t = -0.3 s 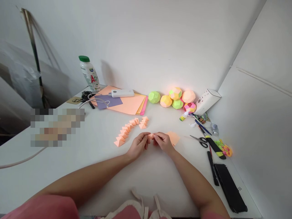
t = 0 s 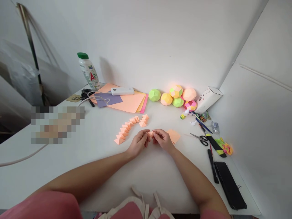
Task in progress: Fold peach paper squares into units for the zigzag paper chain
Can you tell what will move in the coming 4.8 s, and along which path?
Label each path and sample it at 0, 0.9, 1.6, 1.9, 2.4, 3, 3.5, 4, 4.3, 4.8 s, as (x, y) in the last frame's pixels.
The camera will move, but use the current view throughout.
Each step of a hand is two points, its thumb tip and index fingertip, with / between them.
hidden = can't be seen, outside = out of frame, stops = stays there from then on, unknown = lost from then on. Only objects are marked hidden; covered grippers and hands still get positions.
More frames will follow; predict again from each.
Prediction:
folded peach paper unit: (151, 134) (151, 135) (153, 129) (142, 128) stops
peach paper square: (174, 136) (174, 136) (174, 136) (174, 136) (174, 136) (170, 136) (171, 136) (170, 136) (161, 138) (161, 138)
left hand: (148, 134)/(150, 132) (149, 133)/(149, 134) (158, 163)/(161, 144) (159, 165)/(162, 144) (160, 164)/(163, 144) (161, 165)/(163, 145) (162, 165)/(163, 145) (161, 155)/(163, 146) (157, 134)/(159, 133) (158, 137)/(159, 139)
right hand: (156, 135)/(153, 132) (154, 136)/(154, 138) (157, 131)/(156, 132) (146, 129)/(145, 130) (146, 127)/(145, 128) (171, 139)/(173, 130) (173, 141)/(173, 132) (176, 137)/(172, 135) (163, 141)/(158, 140) (162, 143)/(159, 143)

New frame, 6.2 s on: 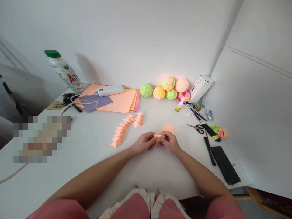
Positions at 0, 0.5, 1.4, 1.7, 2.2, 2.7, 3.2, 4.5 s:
left hand: (157, 137)/(159, 140) (158, 139)/(160, 136) (157, 137)/(158, 134) (157, 136)/(158, 134) (157, 136)/(158, 135) (158, 138)/(159, 136) (158, 139)/(158, 136) (156, 137)/(156, 131)

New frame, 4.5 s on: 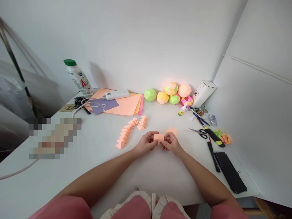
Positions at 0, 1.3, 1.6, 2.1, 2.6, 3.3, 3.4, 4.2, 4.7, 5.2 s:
right hand: (162, 141)/(166, 138) (163, 141)/(164, 136) (163, 141)/(164, 136) (163, 141)/(161, 141) (163, 141)/(161, 140) stops

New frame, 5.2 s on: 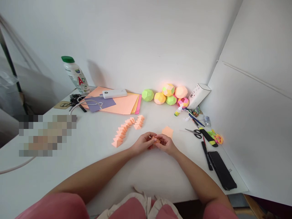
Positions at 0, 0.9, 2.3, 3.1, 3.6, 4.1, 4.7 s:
left hand: (157, 139)/(157, 138) (154, 133)/(153, 138) (157, 140)/(157, 142) (158, 141)/(156, 142) (156, 138)/(154, 140) (157, 138)/(154, 140) (156, 141)/(154, 144)
right hand: (157, 143)/(155, 138) (156, 145)/(156, 140) (158, 140)/(158, 142) (159, 140)/(158, 142) (159, 138)/(158, 138) (159, 138)/(158, 142) (158, 141)/(159, 143)

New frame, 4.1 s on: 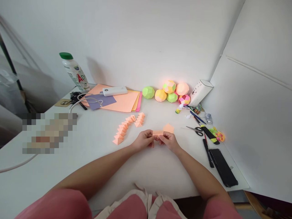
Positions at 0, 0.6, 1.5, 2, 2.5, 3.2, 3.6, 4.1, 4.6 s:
left hand: (158, 136)/(155, 138) (158, 138)/(155, 142) (157, 139)/(155, 141) (156, 142)/(156, 143) (156, 142)/(154, 143) (155, 140)/(153, 140) (156, 134)/(151, 134) (157, 136)/(154, 135) (159, 141)/(158, 139)

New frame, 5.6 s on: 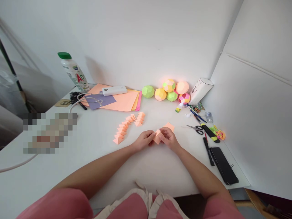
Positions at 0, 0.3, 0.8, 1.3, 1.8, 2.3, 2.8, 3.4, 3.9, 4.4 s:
left hand: (156, 133)/(154, 140) (157, 134)/(152, 141) (158, 135)/(156, 142) (154, 129)/(154, 136) (154, 129)/(154, 136) (155, 130)/(154, 137) (156, 133)/(157, 137) stops
right hand: (160, 136)/(159, 130) (159, 138)/(157, 133) (161, 135)/(161, 137) (157, 143)/(158, 137) (157, 143)/(155, 136) (157, 141)/(156, 137) (159, 138)/(158, 139) (159, 137)/(158, 139) (159, 136)/(161, 133) (160, 135)/(158, 137)

